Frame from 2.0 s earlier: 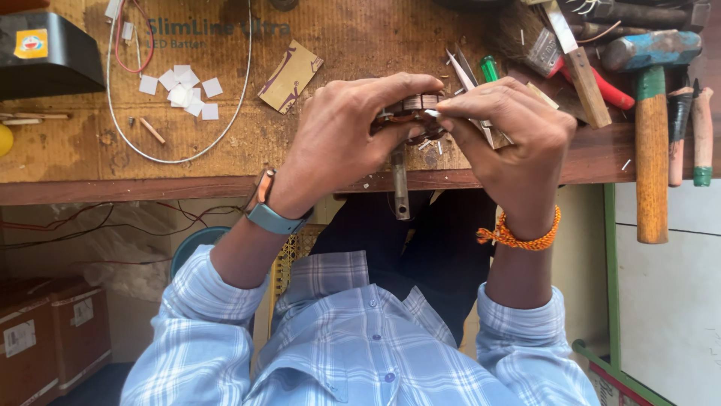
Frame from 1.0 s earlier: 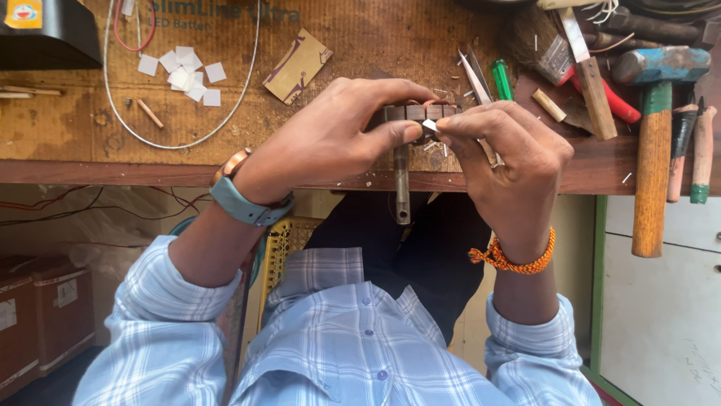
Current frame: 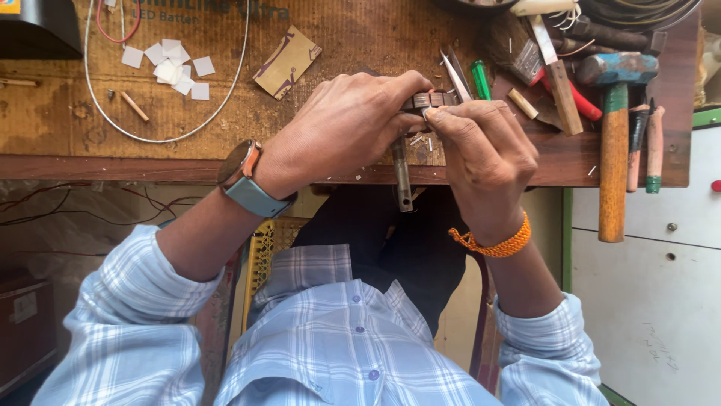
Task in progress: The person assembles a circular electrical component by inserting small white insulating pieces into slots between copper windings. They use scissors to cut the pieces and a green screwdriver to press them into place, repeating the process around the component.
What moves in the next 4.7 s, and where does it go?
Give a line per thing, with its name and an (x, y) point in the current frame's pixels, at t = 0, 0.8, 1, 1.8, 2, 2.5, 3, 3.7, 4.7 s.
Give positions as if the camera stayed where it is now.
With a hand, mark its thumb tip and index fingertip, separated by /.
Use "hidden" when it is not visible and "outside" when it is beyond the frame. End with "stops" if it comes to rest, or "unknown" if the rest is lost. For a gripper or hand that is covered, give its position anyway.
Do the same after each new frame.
circular stator with copper windings: (426, 104) (390, 148) (389, 148) (398, 152) (400, 154) (397, 150) (403, 146) (390, 147) (397, 142)
small white insulating piece: (426, 112) (404, 165) (398, 166) (406, 168) (406, 170) (397, 180) (397, 172) (386, 164) (404, 158)
left hand: (418, 123)/(419, 87) (393, 177)/(398, 117) (403, 174)/(382, 123) (409, 173)/(387, 133) (408, 176)/(391, 135) (411, 193)/(415, 150) (415, 173)/(414, 139) (399, 172)/(379, 126) (402, 158)/(391, 121)
right hand: (441, 118)/(436, 110) (399, 165)/(418, 126) (395, 170)/(414, 129) (401, 173)/(416, 135) (402, 176)/(419, 136) (404, 179)/(418, 133) (409, 166)/(421, 123) (412, 152)/(419, 121) (395, 153)/(416, 121)

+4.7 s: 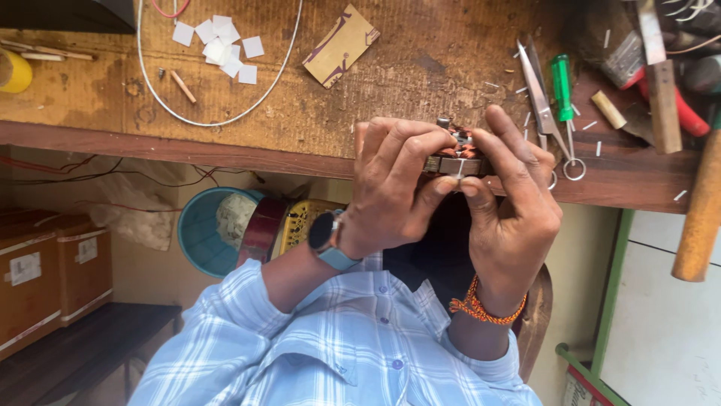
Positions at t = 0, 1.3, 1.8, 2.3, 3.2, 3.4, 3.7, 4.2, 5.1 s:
circular stator with copper windings: (454, 158) (453, 164) (446, 117) (458, 114) (465, 104) (455, 94) (461, 101) (470, 100) (478, 101)
green-handled screwdriver: (563, 104) (563, 104) (563, 104) (563, 104) (563, 104) (563, 104) (563, 104) (702, 145) (604, 157)
left hand: (457, 177)/(450, 133) (458, 187)/(452, 144) (442, 138)/(435, 61) (447, 131)/(457, 86) (448, 123)/(470, 87) (434, 113)/(464, 77) (434, 130)/(467, 87) (455, 137)/(470, 74) (468, 144)/(488, 89)
right hand: (451, 173)/(480, 134) (461, 179)/(476, 149) (477, 149)/(468, 127) (457, 134)/(463, 126) (499, 153)/(513, 118) (493, 152)/(488, 106) (569, 96)/(601, 69) (688, 151)/(711, 121) (585, 150)/(645, 127)

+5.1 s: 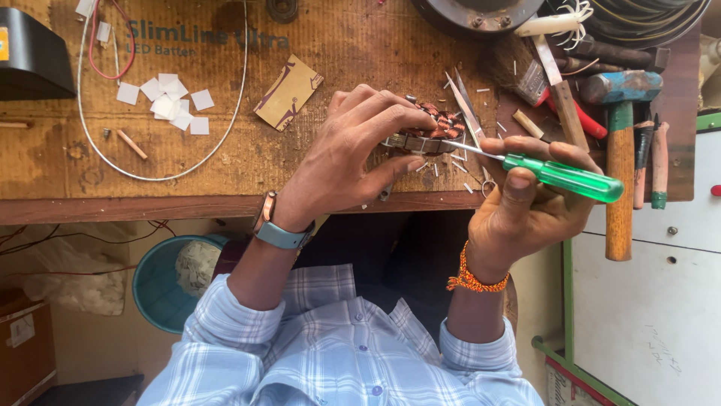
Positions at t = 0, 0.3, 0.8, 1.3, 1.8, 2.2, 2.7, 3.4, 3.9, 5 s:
green-handled screwdriver: (535, 169) (503, 173) (506, 157) (517, 193) (493, 180) (481, 204) (473, 201) (486, 197) (479, 204) (485, 187)
left hand: (421, 169)/(431, 121) (422, 166)/(441, 118) (418, 163)/(442, 120) (409, 166)/(429, 121) (412, 169)/(435, 123) (431, 159)/(442, 122) (422, 158)/(432, 120) (412, 164)/(419, 124) (417, 140)/(427, 128) (409, 150)/(440, 116)
right hand: (519, 166)/(561, 141) (484, 165)/(509, 147) (490, 146)/(505, 127) (511, 194)/(516, 170) (485, 183)/(497, 157) (475, 204)/(487, 186) (466, 201)/(476, 178) (473, 198)/(485, 172) (466, 199)/(483, 182) (482, 190)/(490, 164)

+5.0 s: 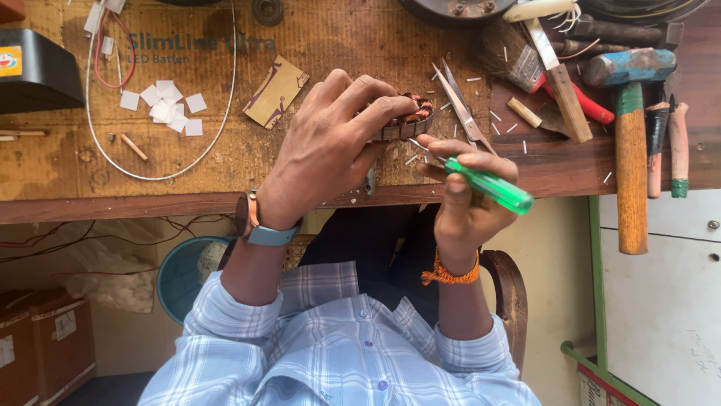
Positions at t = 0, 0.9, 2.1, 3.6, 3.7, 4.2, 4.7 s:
circular stator with copper windings: (402, 121) (396, 121) (382, 116) (371, 121) stops
small white insulating piece: hidden hidden hidden (167, 104) (173, 101) (169, 87) (342, 197)
green-handled screwdriver: (471, 176) (465, 186) (479, 56) (476, 77) stops
metal scissors: (471, 127) (471, 127) (471, 127) (475, 130) (474, 129) (490, 169) (470, 240)
left hand: (387, 140)/(411, 103) (385, 134)/(414, 103) (373, 153)/(384, 97) (186, 107)/(169, 86) (194, 112)/(179, 92) (169, 83)/(155, 63) (330, 188)/(335, 176)
right hand: (457, 177)/(469, 151) (447, 181)/(458, 162) (473, 91)/(484, 62) (471, 181)/(484, 159) (478, 180)/(491, 164) (487, 220)/(510, 178) (418, 269)/(410, 250)

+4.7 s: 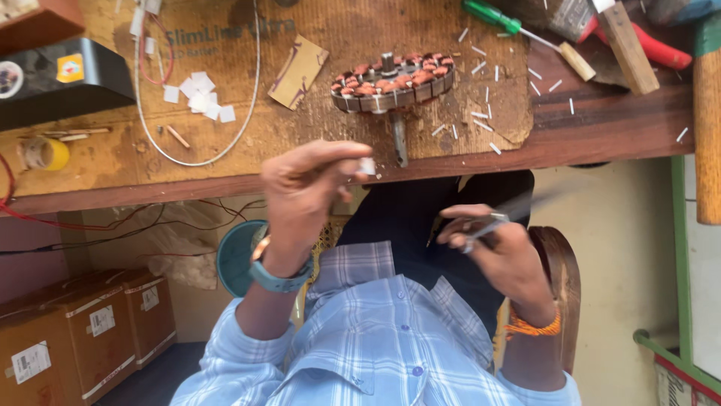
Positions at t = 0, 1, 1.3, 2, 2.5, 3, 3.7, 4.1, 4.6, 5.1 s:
small white insulating piece: (366, 167) (433, 188) (435, 184) (437, 179) (446, 160) (448, 175) (447, 178) (449, 176) (446, 175) (439, 164)
metal scissors: (513, 211) (442, 226) (444, 223) (447, 218) (496, 199) (449, 213) (449, 217) (450, 216) (449, 214) (495, 181)
left hand: (353, 158)/(358, 145) (426, 180)/(428, 176) (427, 176)/(430, 170) (430, 169)/(435, 170) (438, 162)/(430, 152) (437, 170)/(440, 165) (437, 172)/(440, 166) (441, 171)/(444, 167) (439, 168)/(442, 164) (428, 163)/(438, 152)
right hand: (456, 242)/(446, 223) (435, 300)/(416, 250) (437, 299)/(416, 245) (443, 279)/(428, 255) (455, 277)/(448, 228) (425, 302)/(412, 245) (430, 299)/(415, 241) (432, 300)/(417, 243) (433, 286)/(418, 244) (480, 237)/(479, 203)

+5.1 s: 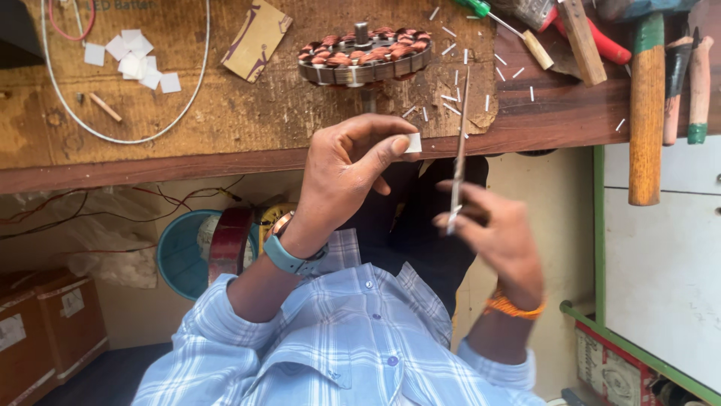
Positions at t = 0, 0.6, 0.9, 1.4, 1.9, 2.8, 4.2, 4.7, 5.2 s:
small white insulating piece: (412, 143) (388, 161) (395, 155) (403, 167) (407, 158) (415, 137) hidden (390, 157) hidden
metal scissors: (460, 164) (484, 58) stops
left hand: (402, 141)/(411, 131) (378, 164)/(381, 158) (384, 159)/(381, 155) (397, 172)/(396, 170) (403, 163)/(400, 161) (405, 142)/(405, 129) (380, 164)/(380, 160) (380, 160)/(380, 152) (382, 145)/(383, 137)
right hand: (445, 219)/(444, 185) (512, 83)/(516, 53) (394, 161)/(400, 141) (407, 171)/(416, 163) (413, 166)/(421, 154) (424, 144)/(421, 129) (395, 170)/(396, 158) (394, 156)/(397, 142) (398, 138)/(401, 132)

